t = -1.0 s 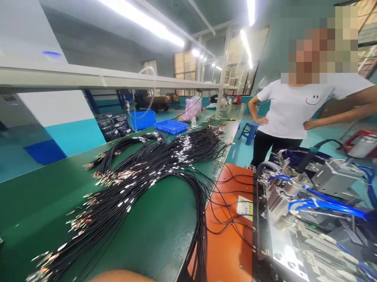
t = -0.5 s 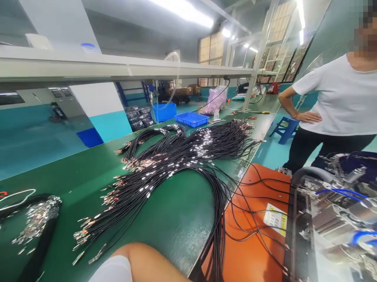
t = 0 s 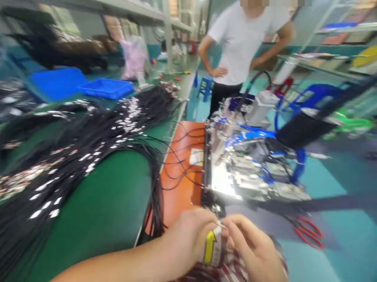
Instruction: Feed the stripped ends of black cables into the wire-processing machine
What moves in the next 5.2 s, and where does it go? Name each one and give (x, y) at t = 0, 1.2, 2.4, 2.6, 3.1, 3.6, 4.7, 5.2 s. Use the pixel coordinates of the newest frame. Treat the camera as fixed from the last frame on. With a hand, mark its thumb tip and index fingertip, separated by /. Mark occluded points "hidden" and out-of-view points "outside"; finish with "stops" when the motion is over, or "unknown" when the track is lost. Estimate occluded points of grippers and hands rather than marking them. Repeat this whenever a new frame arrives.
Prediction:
black cable with stripped end: (220, 225) (227, 215) (229, 220) (230, 224) (231, 226) (227, 218) (222, 215) (222, 216)
left hand: (219, 228)/(225, 243) (229, 218)/(226, 221) (232, 222)/(228, 225) (233, 225)/(231, 228) (234, 226)/(231, 229) (230, 216)/(224, 223) (225, 212)/(220, 219) (225, 214)/(221, 218)
right hand: (230, 221)/(224, 230) (234, 219)/(234, 226) (233, 217)/(235, 223) (236, 220)/(237, 227) (237, 223)/(238, 230) (235, 217)/(234, 221) (225, 218)/(227, 221) (222, 222)/(222, 228)

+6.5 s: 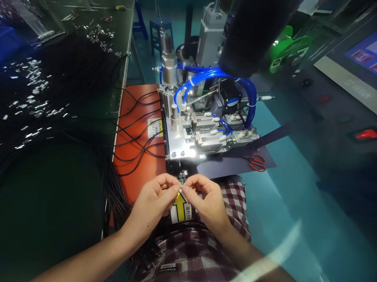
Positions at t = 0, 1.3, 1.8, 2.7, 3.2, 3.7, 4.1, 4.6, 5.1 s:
black cable with stripped end: (180, 186) (185, 171) (187, 167) (186, 168) (186, 168) (183, 168) stops
left hand: (183, 183)/(179, 189) (174, 181)/(183, 180) (169, 178)/(185, 172) (172, 179)/(185, 171) (172, 178)/(183, 174) (172, 177)/(183, 173) (172, 178)/(183, 174) (172, 177)/(181, 176) (172, 177)/(180, 177)
right hand: (183, 187)/(185, 191) (191, 170)/(195, 177) (189, 169)/(191, 174) (192, 170)/(193, 176) (191, 170)/(192, 174) (191, 166)/(191, 172) (189, 168)/(189, 173) (194, 168)/(193, 174) (191, 172)/(192, 178)

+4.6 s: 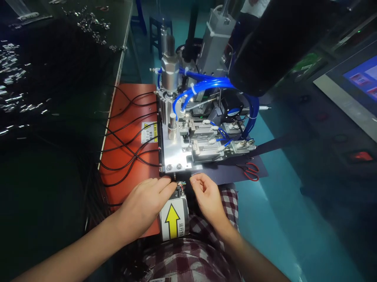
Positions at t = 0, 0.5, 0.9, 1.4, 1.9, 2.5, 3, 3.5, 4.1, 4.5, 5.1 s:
black cable with stripped end: (178, 186) (179, 184) (178, 184) (178, 184) (178, 183) (178, 182) (128, 176) stops
black cable with stripped end: hidden hidden hidden hidden hidden hidden hidden hidden hidden (104, 227) (181, 204)
left hand: (166, 189)/(175, 187) (166, 190)/(175, 189) (166, 191)/(175, 186) (162, 197)/(176, 185) (163, 196)/(177, 185) (167, 195)/(178, 185) (142, 215)/(150, 190) (140, 208)/(149, 185) (101, 233)/(98, 247) (93, 222)/(99, 233) (178, 209)/(180, 218)
right hand: (190, 179)/(188, 184) (187, 183)/(187, 190) (183, 178)/(186, 185) (182, 177)/(185, 187) (183, 177)/(185, 185) (184, 178)/(185, 186) (183, 179)/(185, 187) (196, 180)/(192, 188) (203, 189)/(203, 200) (198, 199)/(196, 208) (196, 198)/(189, 199)

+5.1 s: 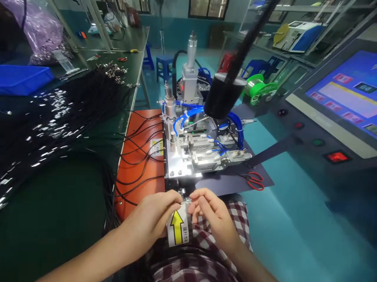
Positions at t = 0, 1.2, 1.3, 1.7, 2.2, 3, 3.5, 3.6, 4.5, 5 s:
left hand: (180, 206)/(183, 216) (179, 207)/(181, 214) (178, 207)/(181, 214) (179, 206)/(181, 211) (181, 206)/(180, 212) (179, 196)/(177, 204) (183, 203)/(180, 208) (183, 204)/(181, 208) (184, 207)/(180, 214) (183, 204)/(179, 212)
right hand: (196, 197)/(190, 200) (185, 203)/(188, 206) (185, 204)/(188, 207) (183, 207)/(187, 209) (181, 209)/(184, 215) (181, 211)/(182, 218) (187, 204)/(187, 208) (187, 203)/(188, 207) (186, 201)/(187, 208) (184, 203)/(184, 210)

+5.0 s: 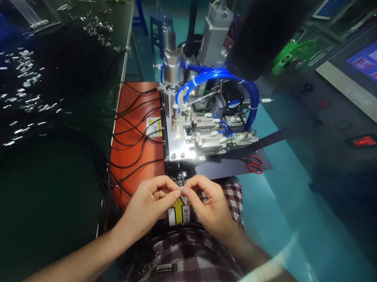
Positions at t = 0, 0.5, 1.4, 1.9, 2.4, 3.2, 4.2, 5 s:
black cable with stripped end: (181, 190) (181, 188) (181, 181) (184, 173) stops
left hand: (184, 190)/(180, 197) (183, 188)/(181, 194) (176, 185)/(182, 184) (170, 180)/(184, 174) (173, 182)/(186, 173) (176, 182)/(184, 173) stops
right hand: (185, 188)/(185, 195) (188, 184)/(187, 190) (188, 179)/(192, 186) (188, 171)/(191, 176) stops

